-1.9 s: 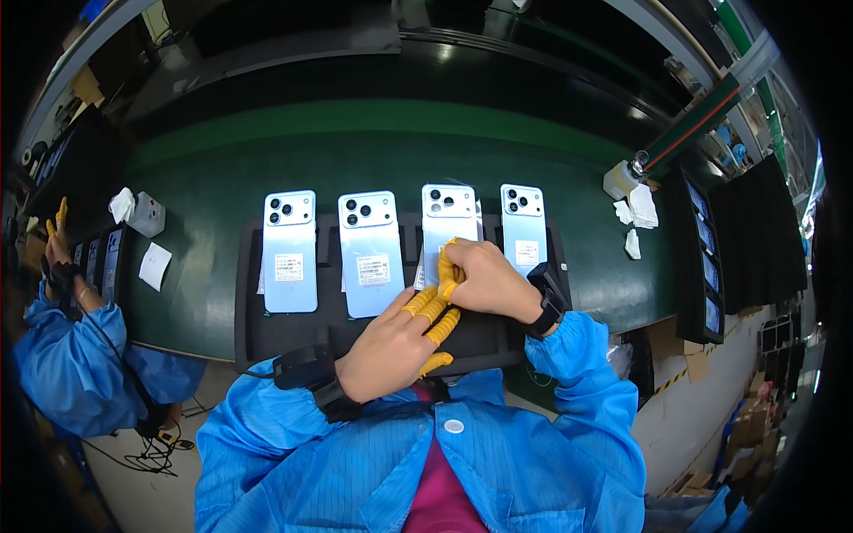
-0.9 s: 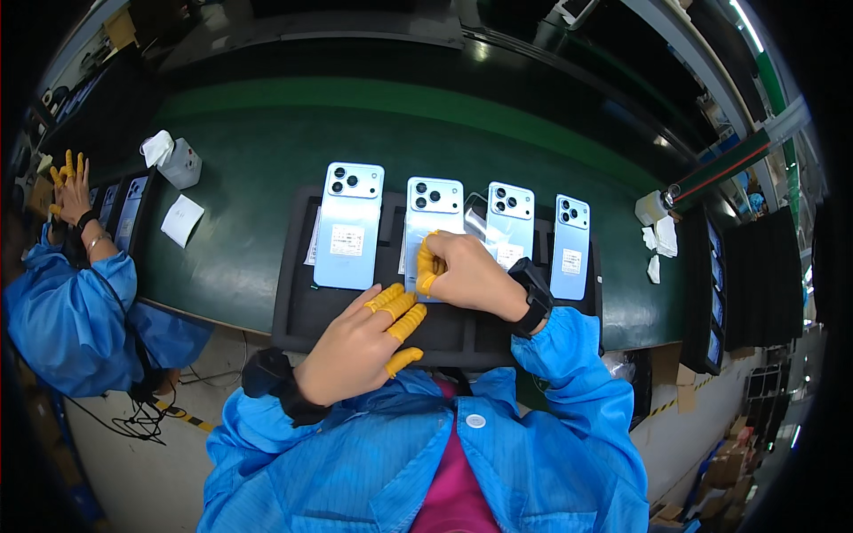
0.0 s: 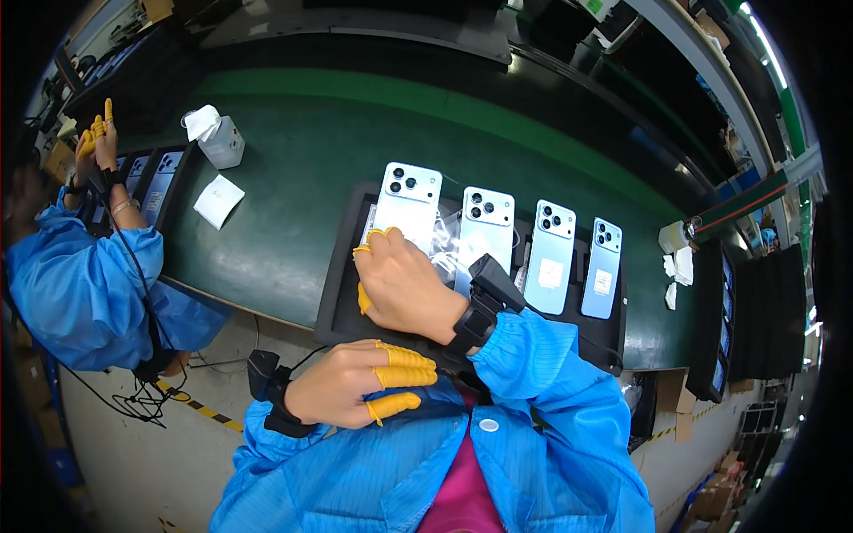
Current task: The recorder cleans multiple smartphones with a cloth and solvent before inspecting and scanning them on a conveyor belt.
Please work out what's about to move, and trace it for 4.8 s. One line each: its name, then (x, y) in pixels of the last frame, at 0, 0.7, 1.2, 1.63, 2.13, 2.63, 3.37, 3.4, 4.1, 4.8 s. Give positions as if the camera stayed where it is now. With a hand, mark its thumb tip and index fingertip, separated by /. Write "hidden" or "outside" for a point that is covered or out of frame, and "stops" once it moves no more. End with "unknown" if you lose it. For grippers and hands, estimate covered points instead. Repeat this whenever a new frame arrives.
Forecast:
clear plastic protective films: (440, 229) (662, 241) (644, 367) (633, 403) (659, 389) stops
small crumpled white cloth: (670, 296) (670, 296) (670, 296) (670, 296) (670, 296) (665, 294) (632, 289) stops
left hand: (415, 406)/(430, 378) (406, 335)/(396, 277) (381, 311)/(366, 261) (361, 304)/(347, 269) (364, 297)/(347, 261) (361, 290)/(341, 255) (361, 289)/(345, 259) (361, 289)/(345, 260) (364, 288)/(343, 261) (433, 284)/(429, 251)
right hand: (368, 289)/(375, 265) (717, 269)/(704, 253) (698, 441)/(702, 435) (616, 364)/(609, 365) (664, 395)/(667, 399) (664, 306)/(664, 296) (656, 286)/(653, 281) (653, 289)/(655, 286) (639, 297)/(641, 286) (642, 298)/(641, 278)

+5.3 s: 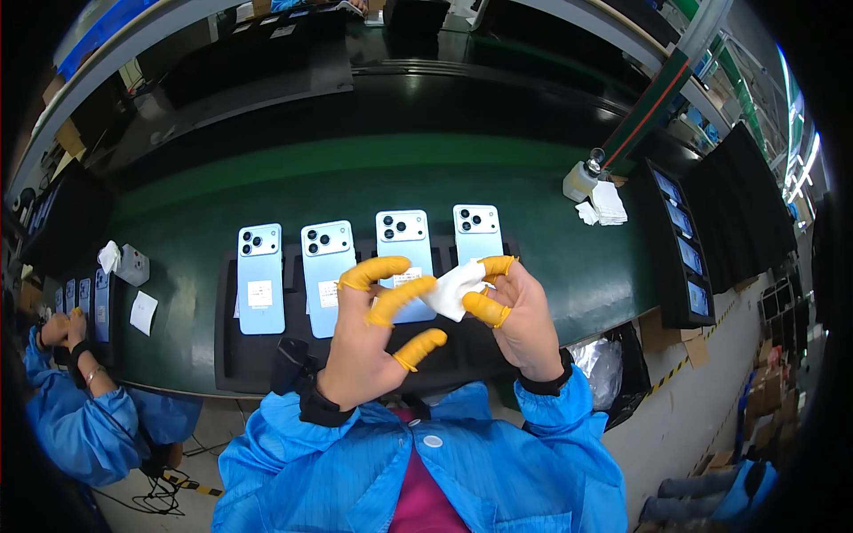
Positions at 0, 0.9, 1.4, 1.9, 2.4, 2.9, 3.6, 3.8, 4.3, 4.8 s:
small crumpled white cloth: (454, 289) (472, 300) (608, 173) (581, 171) (468, 233) (465, 227) (488, 233) (482, 238) (510, 231) (474, 259)
left hand: (436, 332)/(427, 289) (380, 283)/(411, 279) (350, 327)/(375, 316) (426, 319)/(441, 284) (454, 346)/(470, 312) stops
right hand: (466, 300)/(470, 270) (489, 303)/(487, 281) (616, 180)/(611, 168) (590, 181)/(582, 171) (483, 252)/(471, 238) (484, 251)/(468, 234) (504, 247)/(496, 235) (495, 245)/(486, 232) (522, 239)/(516, 230) (492, 275)/(483, 256)

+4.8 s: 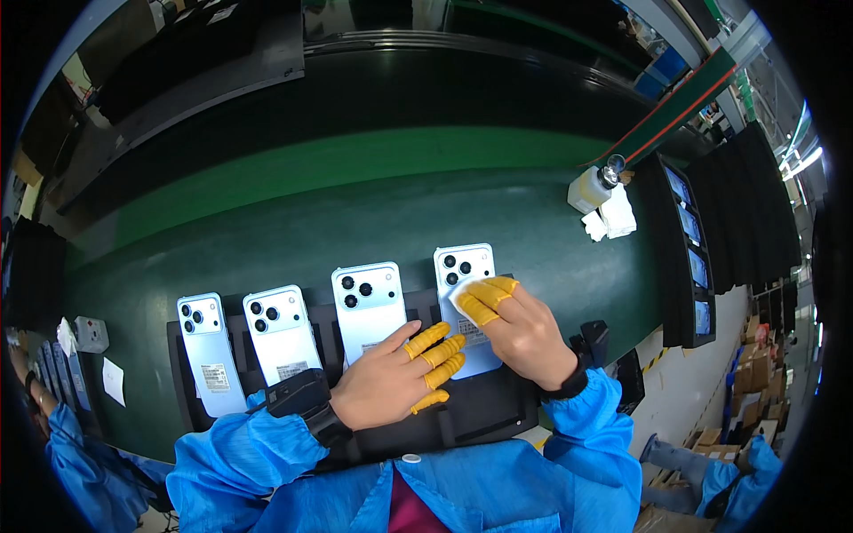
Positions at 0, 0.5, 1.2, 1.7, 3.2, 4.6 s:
small crumpled white cloth: (461, 296) (491, 278) (378, 308) (407, 271) (359, 289) (328, 325)
left hand: (443, 395)/(456, 357) (435, 404)/(449, 356) (395, 405)/(400, 363) (400, 396)/(413, 358) (399, 400)/(404, 364) (338, 433)/(321, 385)
right hand: (484, 323)/(473, 304) (522, 298)/(511, 279) (407, 339)/(386, 324) (433, 285)/(426, 286) (386, 318)/(372, 306) (351, 335)/(341, 332)

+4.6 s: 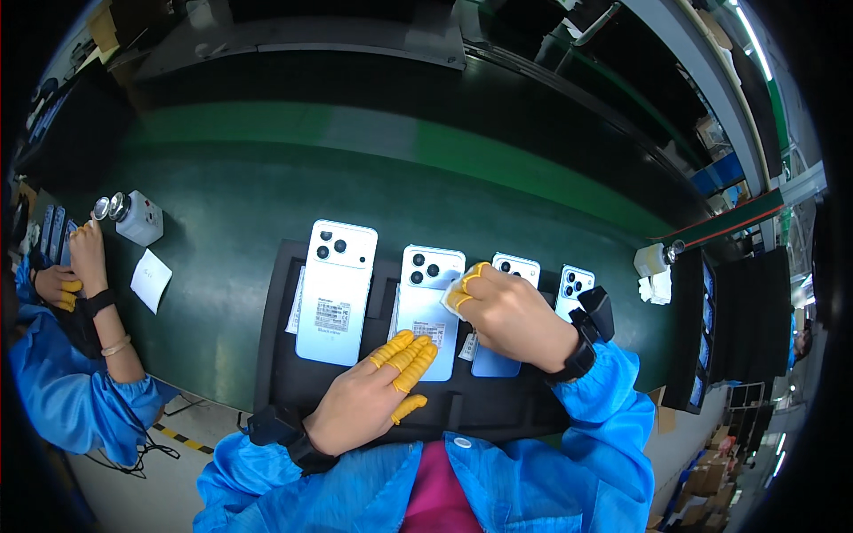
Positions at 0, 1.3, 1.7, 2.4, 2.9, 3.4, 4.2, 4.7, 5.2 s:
small crumpled white cloth: (453, 297) (461, 313) (465, 307) (438, 304) (353, 250) (374, 261) (325, 251) (377, 259) (622, 305)
left hand: (422, 401)/(426, 351) (423, 401)/(431, 353) (424, 392)/(436, 343) (366, 400)/(371, 344) (374, 393)/(368, 344) (370, 396)/(370, 348) (366, 393)/(370, 348) (362, 383)/(366, 343) (384, 397)/(389, 359)
right hand: (472, 313)/(464, 307) (477, 327)/(467, 318) (487, 313)/(472, 305) (478, 302)/(450, 295) (381, 258)/(370, 254) (407, 275)/(392, 270) (352, 275)/(338, 265) (400, 270)/(388, 264) (627, 311)/(625, 299)

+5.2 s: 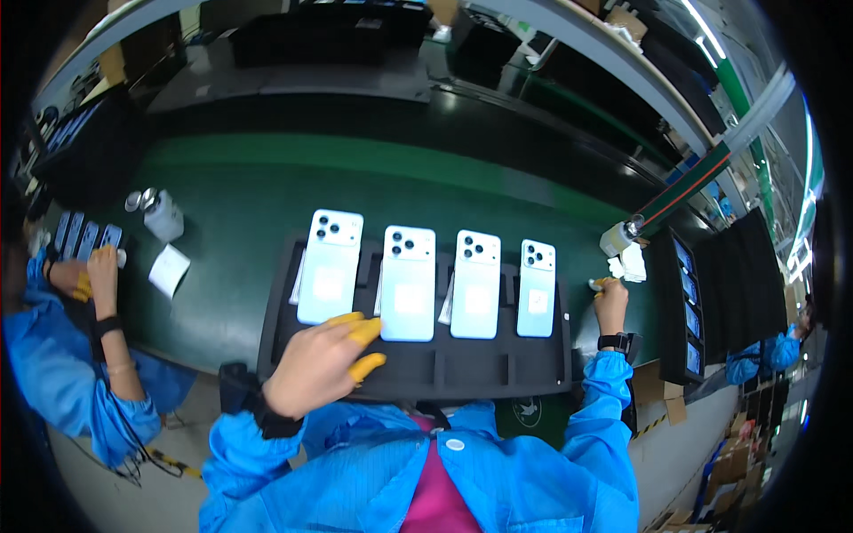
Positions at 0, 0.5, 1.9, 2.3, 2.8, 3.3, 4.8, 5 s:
black foam phone tray: (443, 322) (443, 322) (443, 322) (443, 322) (443, 322) (443, 322) (426, 335) (432, 329)
left hand: (375, 362)/(378, 325) (484, 313)/(484, 300) (482, 288)/(476, 285) (498, 286)/(491, 284) (493, 309)/(494, 298) (285, 293)/(266, 274) (258, 337)/(245, 317) (262, 336)/(250, 316)
right hand: (603, 291)/(598, 281) (451, 386)/(509, 308) (474, 385)/(477, 366) (480, 389)/(490, 373) (488, 393)/(510, 320) (566, 359)/(584, 344) (560, 348)/(574, 340) (577, 345)/(597, 327)

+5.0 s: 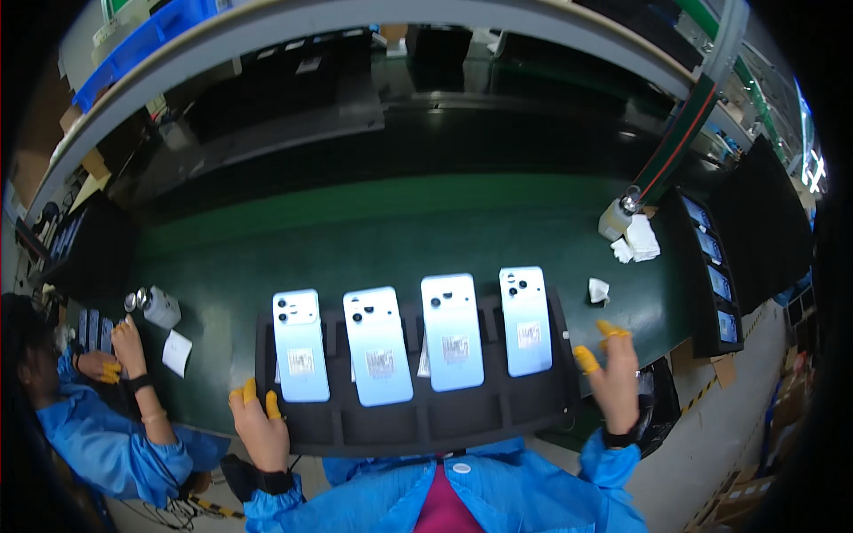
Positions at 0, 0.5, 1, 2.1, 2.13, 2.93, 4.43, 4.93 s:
folded white cloth: hidden outside (561, 116) (506, 287) (507, 287) (528, 317) (439, 285) (447, 322)
left hand: (266, 401)/(252, 385) (265, 400)/(250, 382) (267, 401)/(250, 386) (500, 415)/(508, 373) (501, 413)/(509, 372) (502, 411)/(510, 373) (445, 417)/(452, 377) (447, 414)/(450, 381)
right hand: (583, 352)/(602, 329) outside (591, 103)/(569, 90) (523, 314)/(514, 296) (525, 314)/(516, 297) (544, 337)/(535, 311) (461, 315)/(449, 304) (473, 340)/(455, 323)

